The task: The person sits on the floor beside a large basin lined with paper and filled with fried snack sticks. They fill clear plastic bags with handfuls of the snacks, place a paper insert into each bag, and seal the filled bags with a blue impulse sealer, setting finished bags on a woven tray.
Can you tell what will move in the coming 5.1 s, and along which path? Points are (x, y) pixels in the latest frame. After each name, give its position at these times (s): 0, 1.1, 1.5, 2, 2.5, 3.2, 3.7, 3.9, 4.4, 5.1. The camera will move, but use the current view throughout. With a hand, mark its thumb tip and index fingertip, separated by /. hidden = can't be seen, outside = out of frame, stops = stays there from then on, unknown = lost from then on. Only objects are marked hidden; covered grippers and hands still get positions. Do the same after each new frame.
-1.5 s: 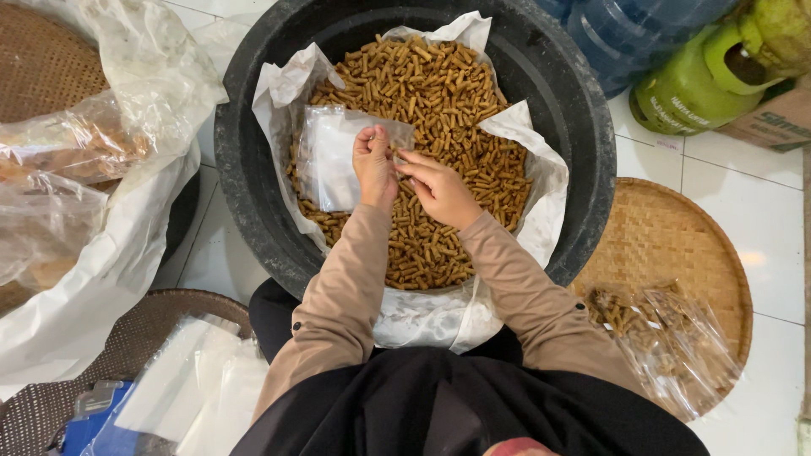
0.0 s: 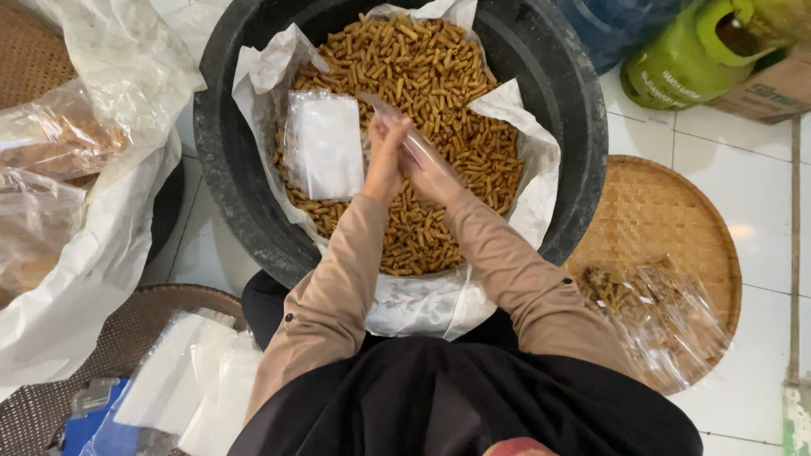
clear plastic bag: (408, 137) (367, 129) (392, 127) (391, 125) (396, 124) (408, 123) (408, 121) (396, 131) (398, 121) (398, 120)
handful of fried snack sticks: hidden hidden hidden hidden (447, 215) (445, 89) hidden hidden hidden hidden
left hand: (411, 119)/(384, 111) (288, 118)/(296, 113) (328, 120)/(346, 129) (326, 124)/(345, 134) (333, 123)/(363, 120) (349, 132)/(379, 122) (339, 133)/(377, 115) (329, 129)/(367, 106) (328, 133)/(367, 111) (329, 132)/(362, 114)
right hand: (398, 149)/(390, 114) (401, 279)/(371, 241) (417, 279)/(371, 247) (420, 279)/(386, 251) (459, 232)/(437, 216) (430, 110)/(442, 84) (504, 77)/(460, 83) (431, 159)/(429, 142) (439, 277)/(424, 239) (446, 201)/(435, 193)

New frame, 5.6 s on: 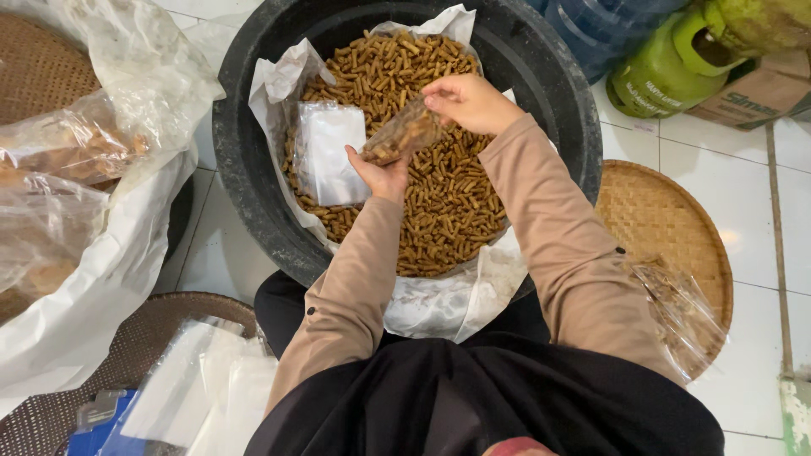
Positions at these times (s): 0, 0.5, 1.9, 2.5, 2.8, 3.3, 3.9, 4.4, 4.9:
clear plastic bag: (405, 130) (388, 134) (404, 138) (639, 151) (689, 257) (666, 298) hidden hidden hidden
clear plastic bag: hidden hidden hidden hidden hidden hidden hidden (399, 120) (460, 151)
left hand: (343, 148)/(372, 131) (346, 124)/(358, 112) (368, 136)/(380, 126) (361, 169)/(312, 164) (336, 180)/(279, 178) (317, 180)/(267, 177) (270, 124)/(269, 117) (385, 114)/(371, 107) (466, 140)/(467, 125)
right hand: (429, 105)/(421, 97) (442, 194)/(434, 172) (434, 140)/(415, 119) (623, 206)/(659, 158) (674, 289)/(710, 263) (655, 303)/(670, 283) (606, 150)/(626, 134) (493, 100)/(503, 83) (543, 94)/(550, 76)

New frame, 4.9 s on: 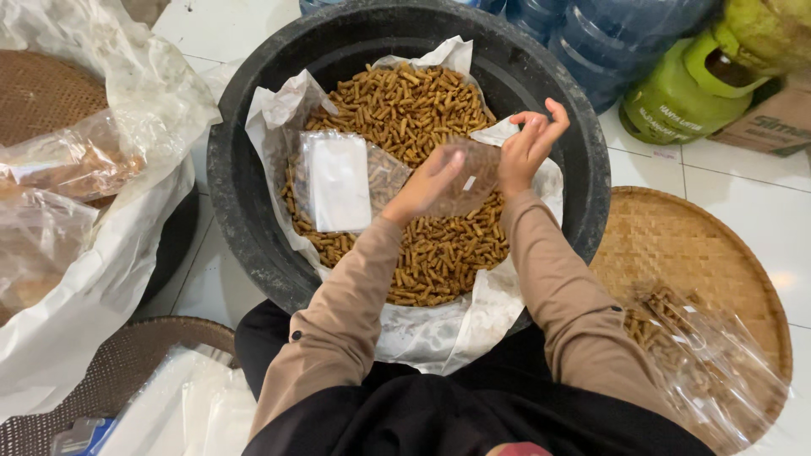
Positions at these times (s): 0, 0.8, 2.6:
clear plastic bag: (459, 175) (373, 113) (444, 129)
left hand: (464, 163)/(466, 150) (354, 118)/(356, 118) unknown
right hand: (541, 115)/(548, 97) (468, 136)/(479, 118) (433, 149)/(444, 112)

